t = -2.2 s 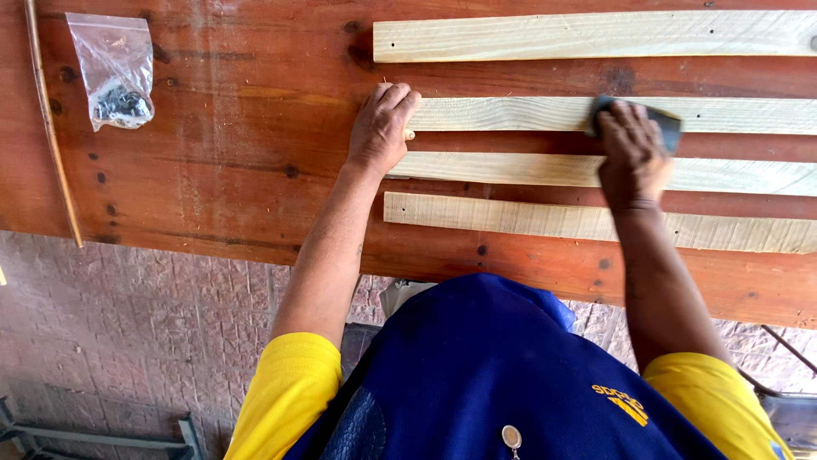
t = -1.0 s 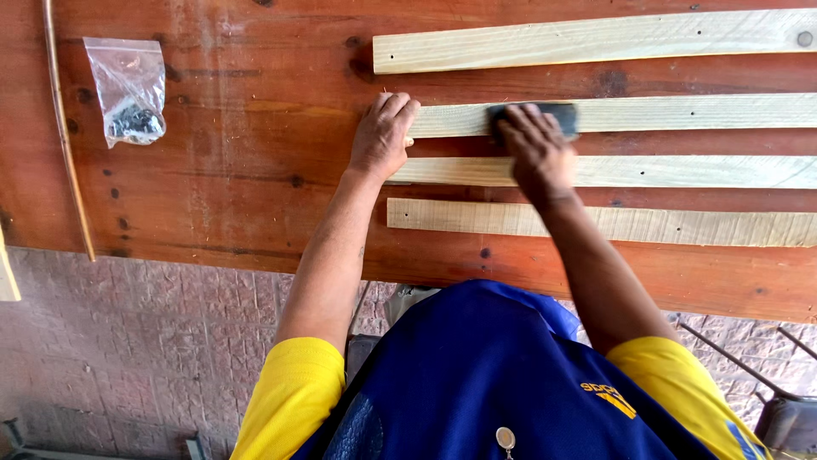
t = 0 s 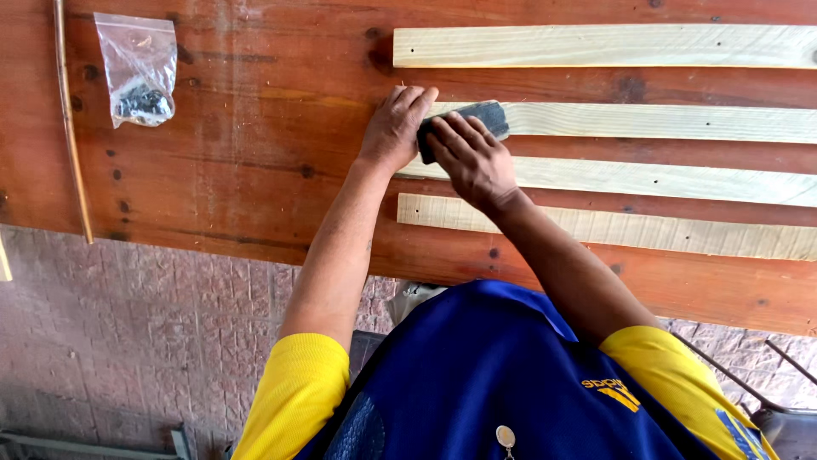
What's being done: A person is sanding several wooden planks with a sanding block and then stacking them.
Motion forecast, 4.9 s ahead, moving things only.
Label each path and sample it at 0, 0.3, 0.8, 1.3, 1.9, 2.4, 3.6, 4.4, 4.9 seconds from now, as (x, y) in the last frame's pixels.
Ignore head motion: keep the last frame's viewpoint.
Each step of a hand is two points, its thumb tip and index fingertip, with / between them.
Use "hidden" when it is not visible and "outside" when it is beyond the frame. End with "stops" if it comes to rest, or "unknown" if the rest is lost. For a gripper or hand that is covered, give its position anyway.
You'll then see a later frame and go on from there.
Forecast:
dark gray sanding block: (463, 128) (482, 125) (646, 129) (582, 59) (484, 57) (629, 42) (485, 49) (704, 47) (506, 49)
left hand: (417, 120)/(434, 92) (412, 129)/(430, 89) (417, 139)/(432, 97) (433, 89)/(437, 37) (424, 71)/(441, 33) (418, 70)/(442, 30) (423, 66)/(441, 25) (422, 70)/(443, 29) (422, 72)/(441, 33)
right hand: (437, 145)/(425, 133) (465, 138)/(446, 125) (628, 132)/(607, 122) (573, 69)/(541, 54) (464, 74)/(449, 60) (613, 49)/(591, 37) (463, 67)/(448, 53) (686, 46)/(666, 53) (488, 67)/(468, 46)

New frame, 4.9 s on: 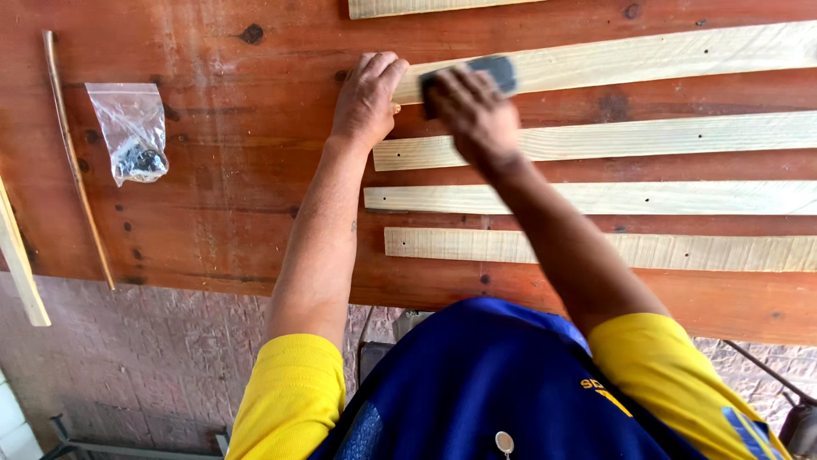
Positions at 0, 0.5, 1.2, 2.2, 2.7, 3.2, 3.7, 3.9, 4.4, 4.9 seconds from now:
dark gray sanding block: (467, 83) (552, 76) outside outside outside outside outside outside outside outside
left hand: (391, 106)/(404, 68) (390, 103)/(402, 69) (400, 57)/(399, 17) (396, 5)/outside (391, 14)/outside (401, 22)/outside (401, 6)/outside (411, 14)/outside (404, 19)/outside (412, 19)/outside
right hand: (452, 101)/(427, 85) (538, 85)/(515, 80) (548, 6)/outside outside outside outside (455, 5)/outside outside outside outside

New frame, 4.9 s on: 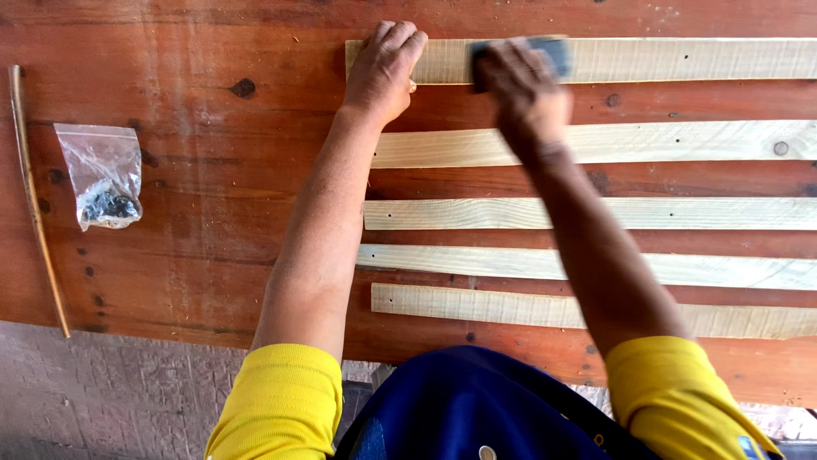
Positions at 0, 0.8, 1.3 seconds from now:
dark gray sanding block: (518, 63) (565, 62) (738, 58)
right hand: (509, 72)/(479, 60) (549, 72)/(525, 63) (710, 65)/(696, 44)

